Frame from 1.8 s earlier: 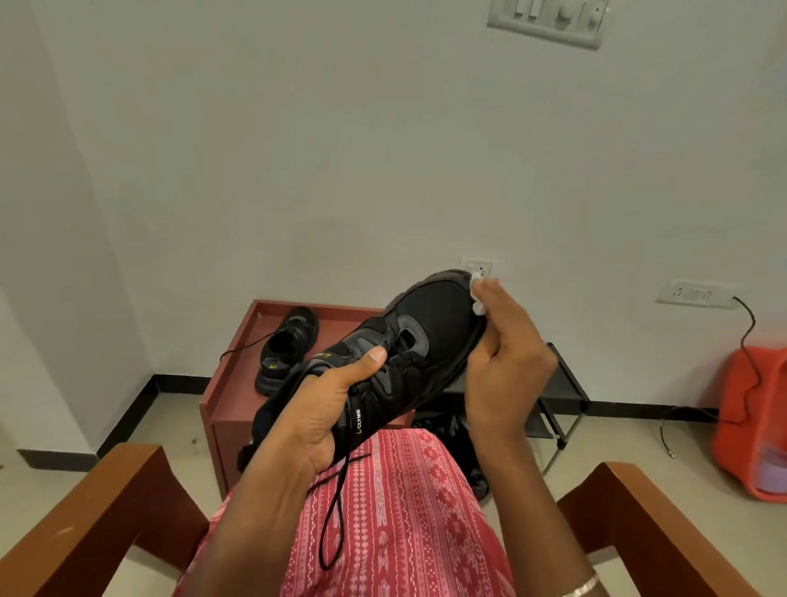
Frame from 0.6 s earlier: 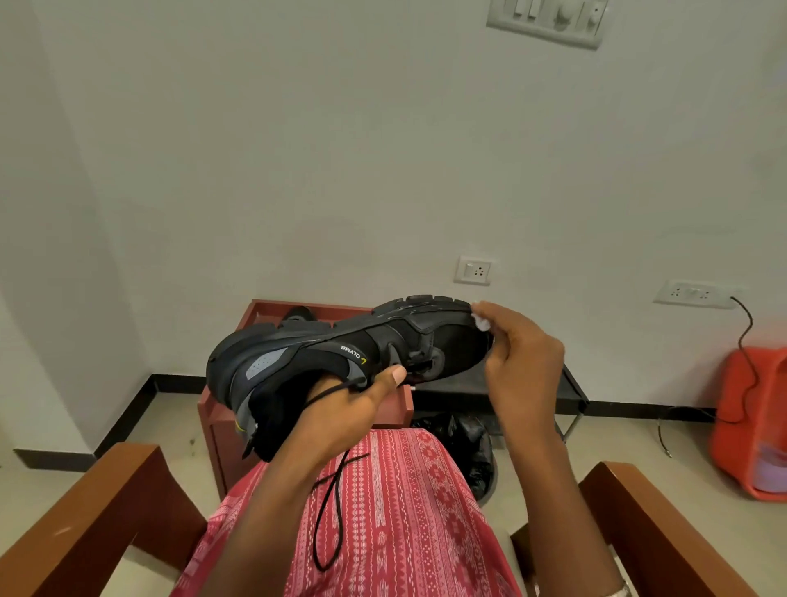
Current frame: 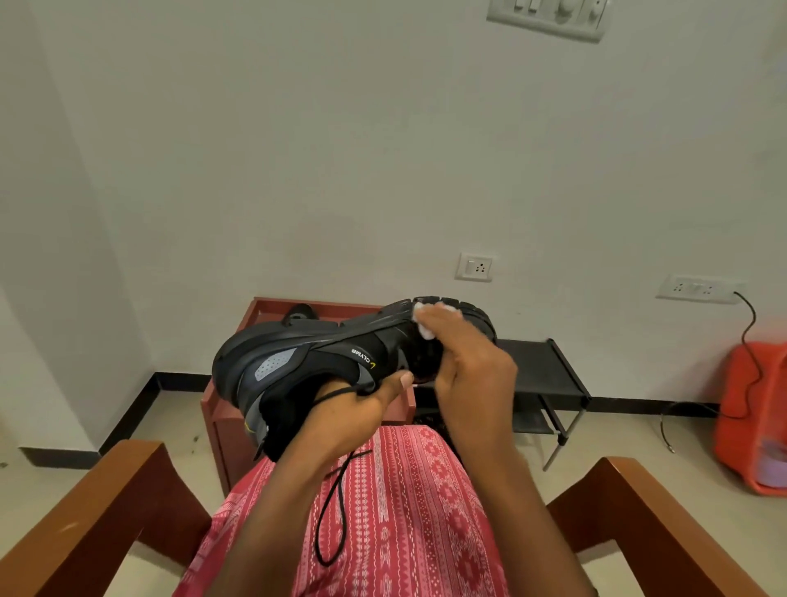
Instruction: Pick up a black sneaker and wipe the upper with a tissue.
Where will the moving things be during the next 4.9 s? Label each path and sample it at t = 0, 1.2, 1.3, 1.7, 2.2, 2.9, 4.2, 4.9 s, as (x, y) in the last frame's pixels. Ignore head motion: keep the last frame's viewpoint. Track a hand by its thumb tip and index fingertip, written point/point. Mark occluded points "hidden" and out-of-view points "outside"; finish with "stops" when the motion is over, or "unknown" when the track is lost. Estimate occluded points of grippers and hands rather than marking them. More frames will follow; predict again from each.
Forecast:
black sneaker with grey trim: (342, 357) (338, 356) (336, 358) (340, 357) (353, 367) (359, 368) (351, 367) (343, 370)
crumpled white tissue: (427, 319) (409, 315) (390, 321) (415, 318) (407, 333) (427, 341) (416, 338) (370, 346)
left hand: (409, 370)/(403, 366) (380, 325)/(408, 358) (383, 331)/(407, 345) (394, 344)/(391, 395) (418, 364)/(419, 351) (411, 374)/(414, 361) (411, 389)/(407, 419) (455, 462)/(435, 386)
right hand: (451, 343)/(428, 311) (433, 330)/(413, 305) (416, 329)/(391, 309) (439, 313)/(407, 310) (416, 337)/(403, 326) (436, 348)/(422, 337) (430, 342)/(414, 339) (396, 353)/(368, 332)

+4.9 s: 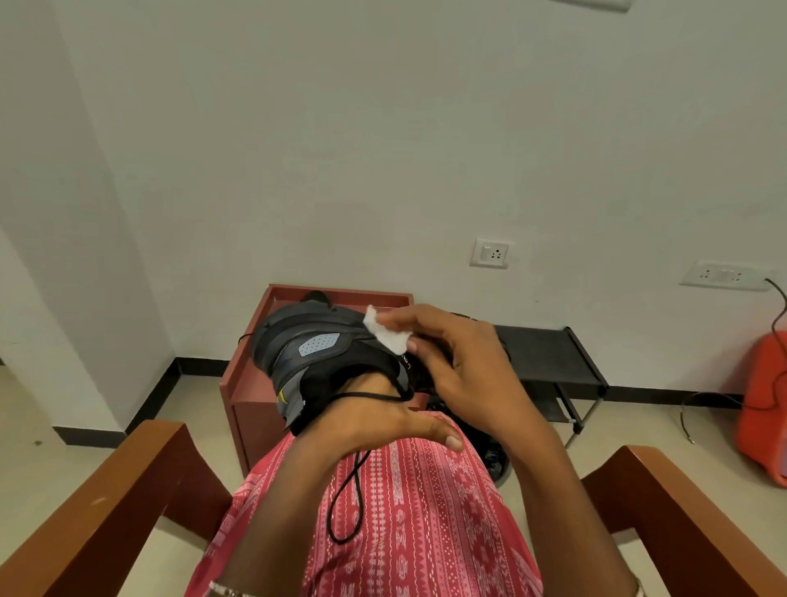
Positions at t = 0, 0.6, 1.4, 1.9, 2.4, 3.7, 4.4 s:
black sneaker with grey trim: (359, 354) (366, 349) (359, 346) (351, 348) (356, 353) (356, 340) (379, 335)
crumpled white tissue: (386, 331) (371, 349) (380, 333) (356, 334) (354, 337) (385, 318) (397, 314)
left hand: (472, 447)/(451, 372) (469, 432)/(444, 347) (385, 362)/(431, 364) (393, 350)/(429, 340) (392, 347)/(429, 355) (318, 305)/(413, 312) (335, 294)/(405, 308)
right hand: (413, 338)/(384, 316) (408, 368)/(378, 341) (420, 379)/(395, 336) (394, 339)/(365, 317) (385, 331)/(351, 321) (425, 357)/(406, 316) (426, 341)/(425, 317)

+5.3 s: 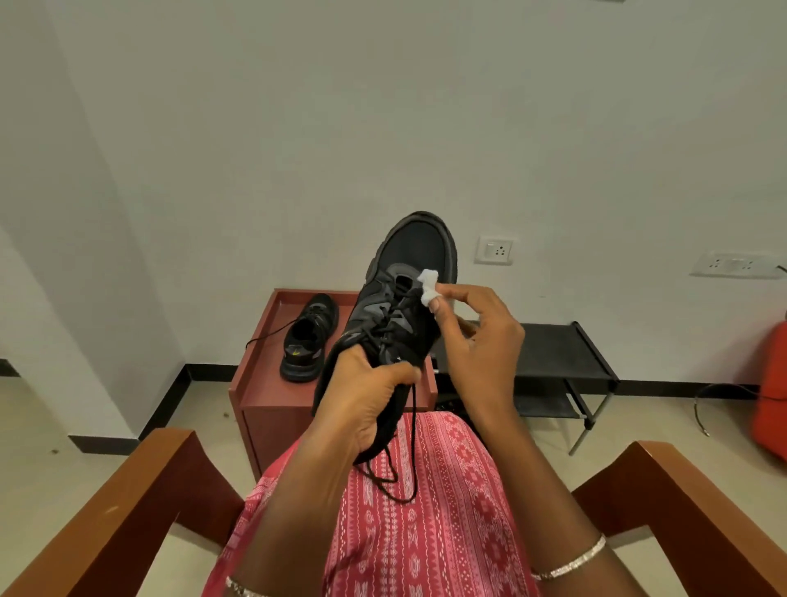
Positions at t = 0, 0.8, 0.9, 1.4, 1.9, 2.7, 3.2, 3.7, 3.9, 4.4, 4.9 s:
black sneaker with grey trim: (389, 326) (376, 324) (373, 325) (372, 323) (380, 326) (363, 323) (369, 325) (375, 332) (364, 331) (369, 338) (360, 340)
crumpled white tissue: (429, 287) (370, 332) (372, 356) (377, 340) (400, 301) (400, 345) (394, 314) (402, 311) (394, 350) (388, 350) (357, 349)
left hand: (421, 375)/(411, 337) (352, 305)/(410, 320) (347, 298)/(408, 316) (373, 309)/(406, 326) (404, 349)/(420, 332) (369, 315)/(375, 317) (373, 318)/(382, 318) (377, 325)/(398, 327) (361, 319)/(384, 324) (363, 318)/(406, 329) (349, 318)/(391, 322)
right hand: (440, 298)/(439, 287) (383, 347)/(371, 336) (385, 373)/(373, 363) (392, 352)/(384, 341) (412, 306)/(405, 295) (406, 358)/(398, 353) (408, 332)/(401, 326) (412, 306)/(405, 300) (411, 358)/(401, 353) (405, 351)/(392, 351) (364, 355)/(356, 344)

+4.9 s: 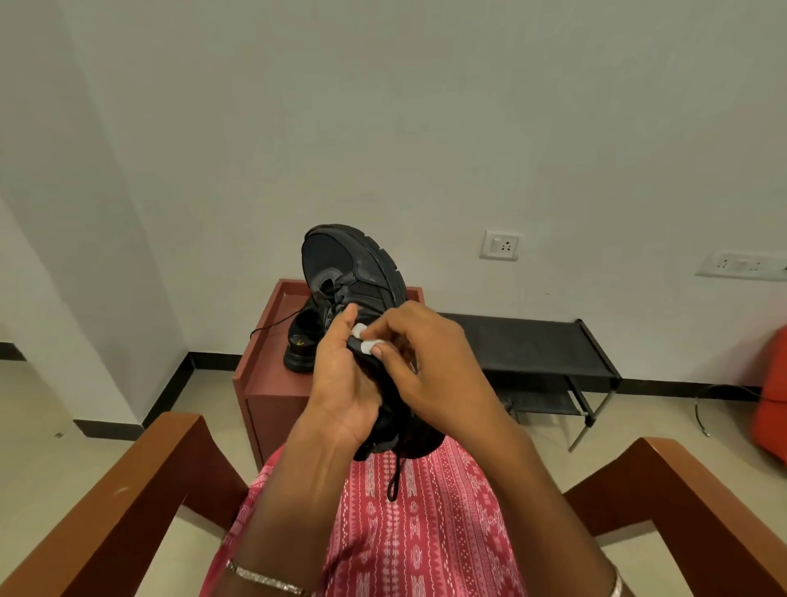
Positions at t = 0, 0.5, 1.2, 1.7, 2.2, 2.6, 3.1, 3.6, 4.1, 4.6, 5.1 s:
black sneaker with grey trim: (369, 330) (364, 330) (338, 320) (340, 311) (352, 311) (349, 318) (341, 332) (345, 333) (321, 338) (330, 341) (326, 345)
crumpled white tissue: (366, 338) (381, 345) (374, 379) (371, 321) (385, 305) (412, 345) (418, 368) (399, 349) (404, 334) (375, 360) (368, 348)
left hand: (359, 307)/(401, 313) (344, 302)/(400, 310) (341, 300)/(364, 295) (336, 300)/(401, 312) (366, 306)/(411, 307) (362, 307)/(402, 315) (366, 328)/(374, 320) (365, 327)/(379, 321) (359, 315)/(382, 319) (378, 331)/(380, 330) (367, 309)/(408, 335)
right hand: (374, 344)/(366, 333) (400, 348)/(389, 342) (395, 385)/(379, 377) (388, 327)/(377, 314) (396, 307)/(386, 303) (426, 348)/(414, 341) (437, 370)/(420, 362) (418, 344)/(400, 341) (420, 349)/(408, 332) (399, 376)/(379, 350) (386, 367)/(374, 328)

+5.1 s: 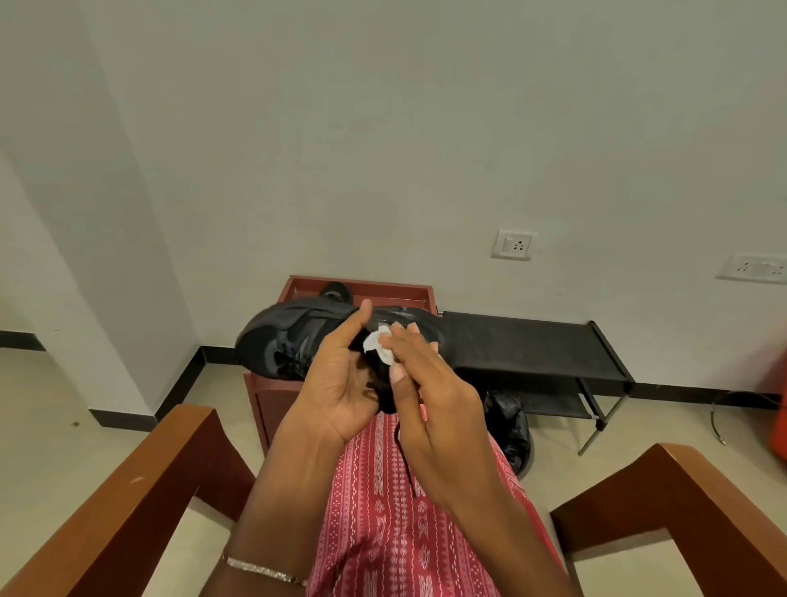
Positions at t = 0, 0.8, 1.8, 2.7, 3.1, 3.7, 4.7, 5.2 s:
black sneaker with grey trim: (338, 341) (317, 327) (314, 332) (318, 320) (328, 312) (330, 300) (333, 312) (328, 316)
crumpled white tissue: (380, 345) (396, 335) (402, 328) (399, 359) (394, 316) (407, 309) (440, 343) (424, 353)
left hand: (379, 306)/(420, 332) (359, 289)/(402, 309) (353, 286)/(405, 308) (341, 272)/(384, 297) (376, 287)/(438, 315) (400, 288)/(434, 324) (391, 294)/(402, 316) (367, 292)/(377, 306)
right hand: (398, 365)/(386, 326) (413, 349)/(407, 322) (414, 346)/(404, 305) (416, 355)/(407, 349) (396, 299)/(382, 297) (409, 304)/(397, 298) (452, 344)/(443, 330) (438, 365)/(431, 354)

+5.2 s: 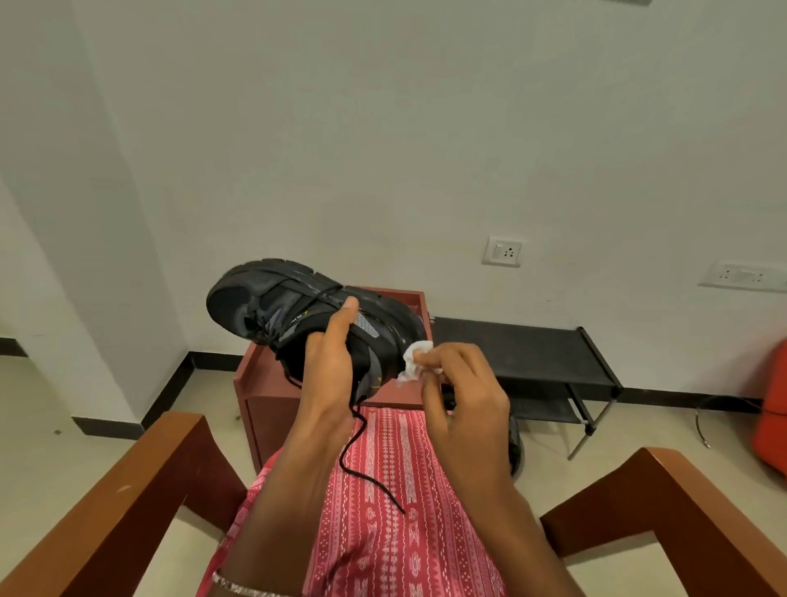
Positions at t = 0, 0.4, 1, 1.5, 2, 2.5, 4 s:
black sneaker with grey trim: (320, 322) (325, 335) (323, 332) (325, 340) (331, 349) (332, 353) (342, 340)
crumpled white tissue: (416, 359) (382, 328) (386, 350) (360, 325) (376, 354) (384, 328) (400, 339)
left hand: (359, 299)/(369, 312) (357, 296)/(398, 317) (336, 281)/(389, 310) (345, 293)/(407, 312) (315, 285)/(403, 319) (315, 283)/(413, 312) (371, 293)/(420, 331)
right hand: (429, 371)/(423, 360) (403, 348)/(389, 327) (405, 355)/(389, 339) (380, 324)/(364, 310) (386, 376)/(387, 360) (402, 344)/(393, 313) (424, 333)/(406, 322)

